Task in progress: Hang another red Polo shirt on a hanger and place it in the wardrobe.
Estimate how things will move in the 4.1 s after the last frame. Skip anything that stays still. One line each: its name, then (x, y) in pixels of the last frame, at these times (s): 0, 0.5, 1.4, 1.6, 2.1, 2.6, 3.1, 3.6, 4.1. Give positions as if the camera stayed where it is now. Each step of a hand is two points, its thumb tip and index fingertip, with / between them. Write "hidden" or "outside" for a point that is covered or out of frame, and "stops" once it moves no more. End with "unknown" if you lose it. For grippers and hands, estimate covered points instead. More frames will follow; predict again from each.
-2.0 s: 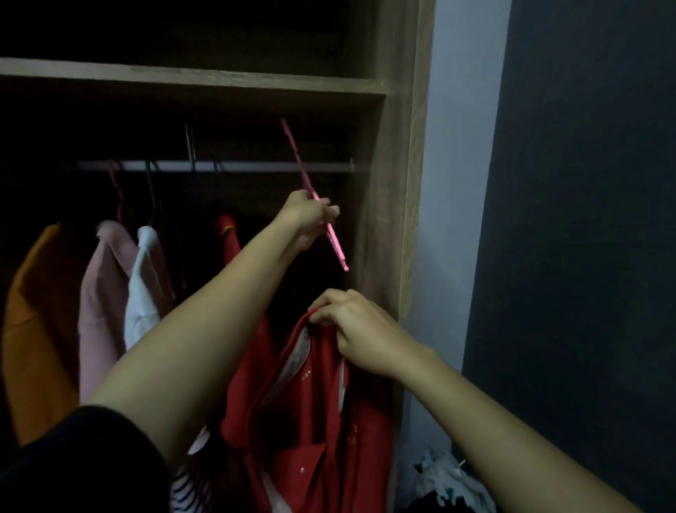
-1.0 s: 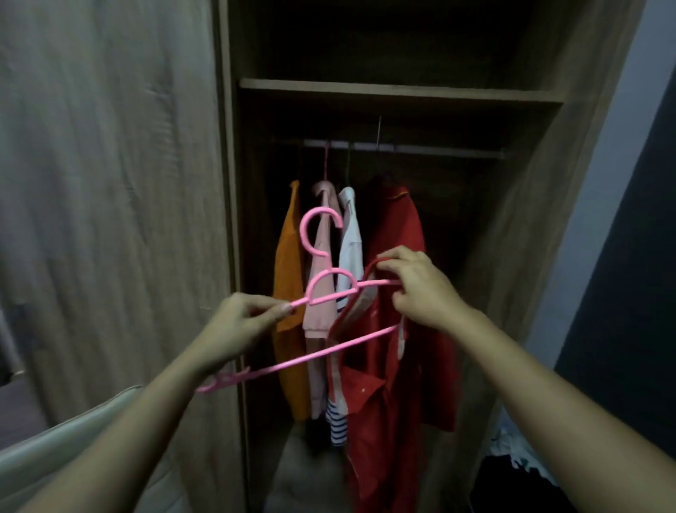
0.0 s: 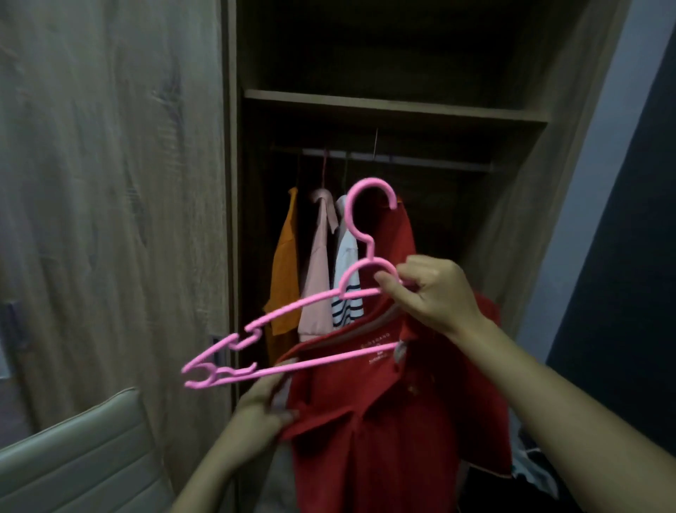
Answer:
pink plastic hanger: (364, 286) (397, 364) (362, 363) (333, 338) (333, 323) (316, 300) (301, 299) (316, 282) (423, 266)
red polo shirt with white trim: (391, 423) (349, 462) (326, 465) (334, 473) (315, 455) (273, 445) (296, 449) (295, 430) (386, 398)
left hand: (298, 416)/(304, 356) (256, 420)/(283, 369) (190, 377)/(219, 353) (261, 381)/(280, 354) (269, 355)/(265, 344) (233, 320)/(252, 302) (235, 320)/(244, 313) (239, 316)/(253, 299) (373, 305)/(364, 298)
right hand: (384, 272)/(404, 296) (412, 350)/(398, 342) (378, 363)/(363, 335) (352, 335)/(345, 310) (354, 307)/(344, 291) (391, 305)/(380, 312) (389, 293)/(385, 315) (382, 292)/(392, 302) (395, 272)/(384, 281)

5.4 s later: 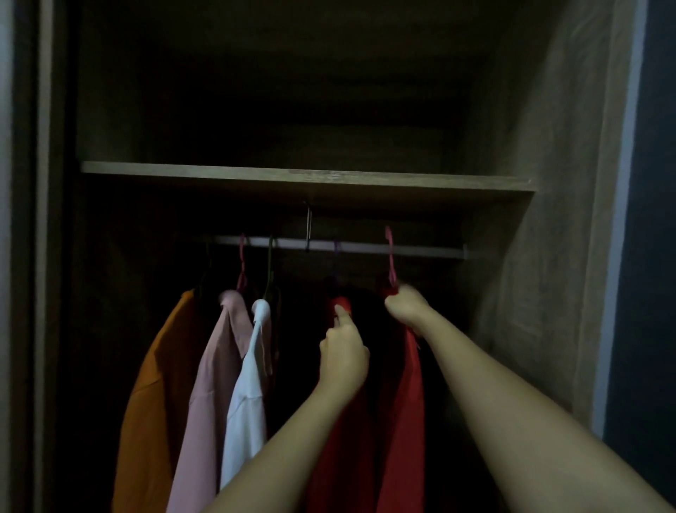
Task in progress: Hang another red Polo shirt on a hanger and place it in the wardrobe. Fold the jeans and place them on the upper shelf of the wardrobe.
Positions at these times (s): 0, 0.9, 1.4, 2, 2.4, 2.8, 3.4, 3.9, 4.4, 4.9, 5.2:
red polo shirt with white trim: (404, 423) outside stops
blue jeans: hidden hidden hidden hidden hidden hidden outside outside outside (123, 507) (126, 507)
left hand: (354, 341)/(332, 299) (95, 504)/(93, 459) unknown
right hand: (387, 301)/(382, 297) (160, 441)/(172, 391) outside unknown

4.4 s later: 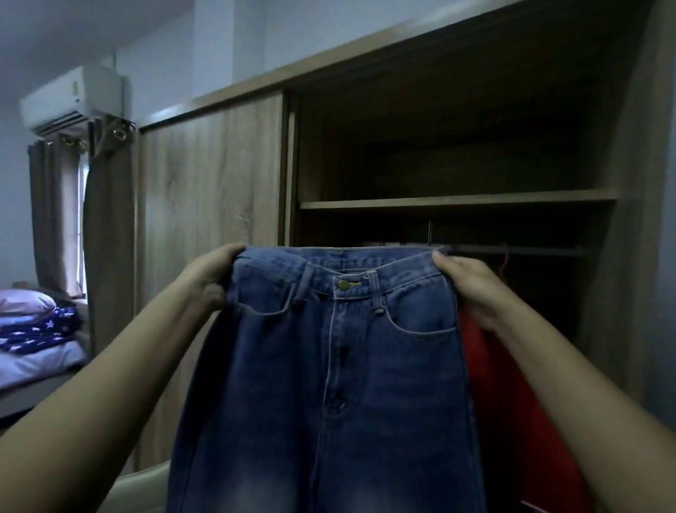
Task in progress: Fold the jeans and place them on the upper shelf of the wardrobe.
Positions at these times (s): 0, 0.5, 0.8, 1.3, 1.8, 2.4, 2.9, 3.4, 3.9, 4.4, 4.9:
blue jeans: (333, 386) (348, 357) (353, 353) (356, 363) (363, 376) (328, 392) (315, 391) (334, 478) (328, 475) (322, 470) (307, 463)
left hand: (255, 237)/(266, 252) (342, 188)/(353, 210) (358, 195)/(361, 198) (316, 209)/(315, 219) (319, 219)/(313, 213) (293, 231)/(289, 215) (253, 215)/(269, 231) (262, 388)/(274, 381) (256, 367)/(272, 355) (260, 376)/(256, 329) (260, 349)/(258, 323)
right hand: (426, 250)/(415, 263) (381, 195)/(359, 213) (387, 200)/(352, 204) (387, 240)/(393, 236) (379, 301)/(404, 264) (393, 403)/(391, 400) (372, 352)/(362, 350) (388, 405)/(385, 385) (413, 375)/(411, 372) (376, 403)/(382, 337) (395, 431)/(389, 397)

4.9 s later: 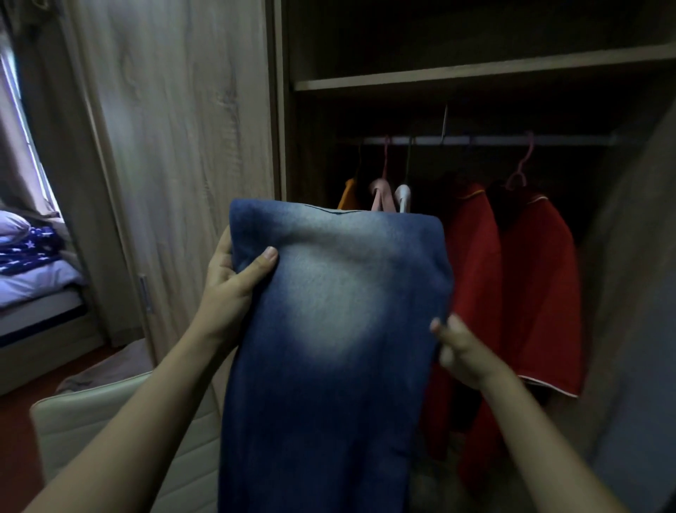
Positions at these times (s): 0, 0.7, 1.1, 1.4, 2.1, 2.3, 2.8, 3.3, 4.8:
blue jeans: (330, 354) (286, 356) (304, 383) (314, 414) (319, 403) (322, 403) (284, 387) (280, 404) (347, 435)
left hand: (275, 247)/(270, 219) (214, 232)/(208, 206) (232, 283)/(243, 300) (263, 334)/(265, 345) (255, 353)/(239, 294) (247, 323)/(234, 304) (216, 282)/(213, 280) (217, 280)/(221, 278) (275, 358)/(265, 321)
right hand: (425, 322)/(408, 293) (347, 316)/(350, 295) (361, 287)/(361, 285) (391, 334)/(363, 335) (384, 305)/(363, 308) (381, 301)/(365, 306) (366, 335)/(397, 287) (352, 327)/(348, 338) (391, 342)/(416, 319)

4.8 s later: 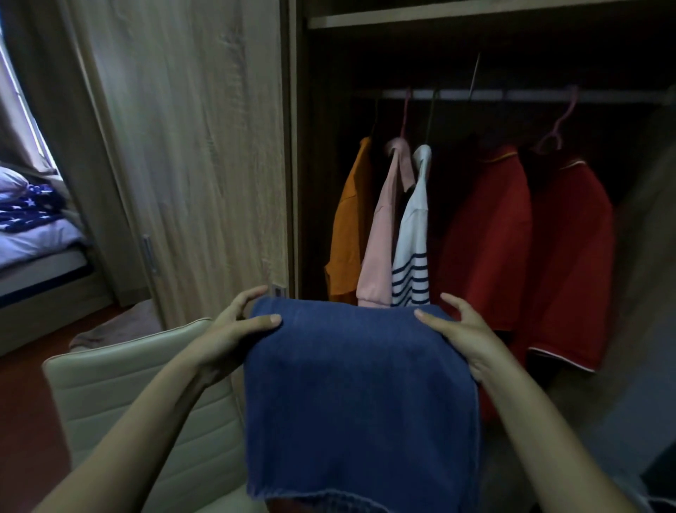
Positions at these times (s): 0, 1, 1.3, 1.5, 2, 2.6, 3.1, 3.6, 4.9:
blue jeans: (361, 402) (329, 366) (310, 364) (316, 348) (356, 303) (532, 6) (559, 24) (564, 19) outside
left hand: (289, 325)/(276, 286) (247, 259)/(252, 256) (249, 255)/(247, 261) (263, 265)/(254, 254) (285, 270)/(277, 261) outside outside (558, 2)/outside outside
right hand: (409, 312)/(434, 289) (424, 285)/(436, 263) (381, 337)/(384, 316) (391, 317)/(389, 306) (415, 321)/(459, 248) (614, 8)/outside outside outside outside

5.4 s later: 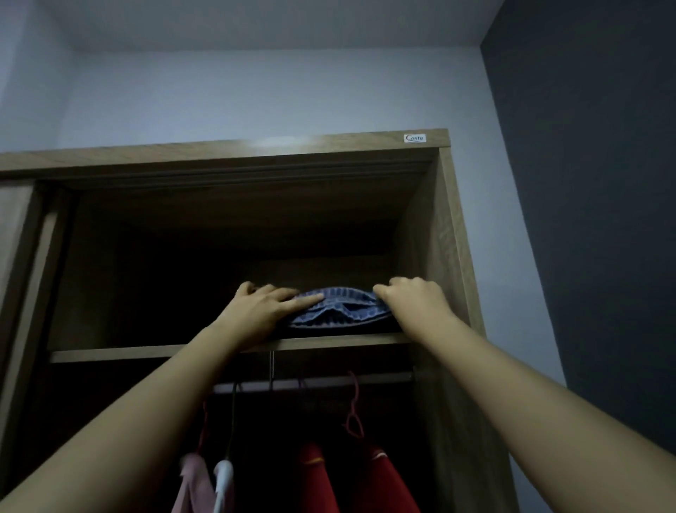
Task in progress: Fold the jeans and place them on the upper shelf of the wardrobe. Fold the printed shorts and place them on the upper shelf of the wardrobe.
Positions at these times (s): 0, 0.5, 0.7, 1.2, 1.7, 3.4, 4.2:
left hand: (287, 320)/(323, 289) (242, 358)/(262, 309) outside/(203, 482) unknown
right hand: (396, 303)/(379, 288) (354, 388)/(334, 317) outside/(258, 450) unknown

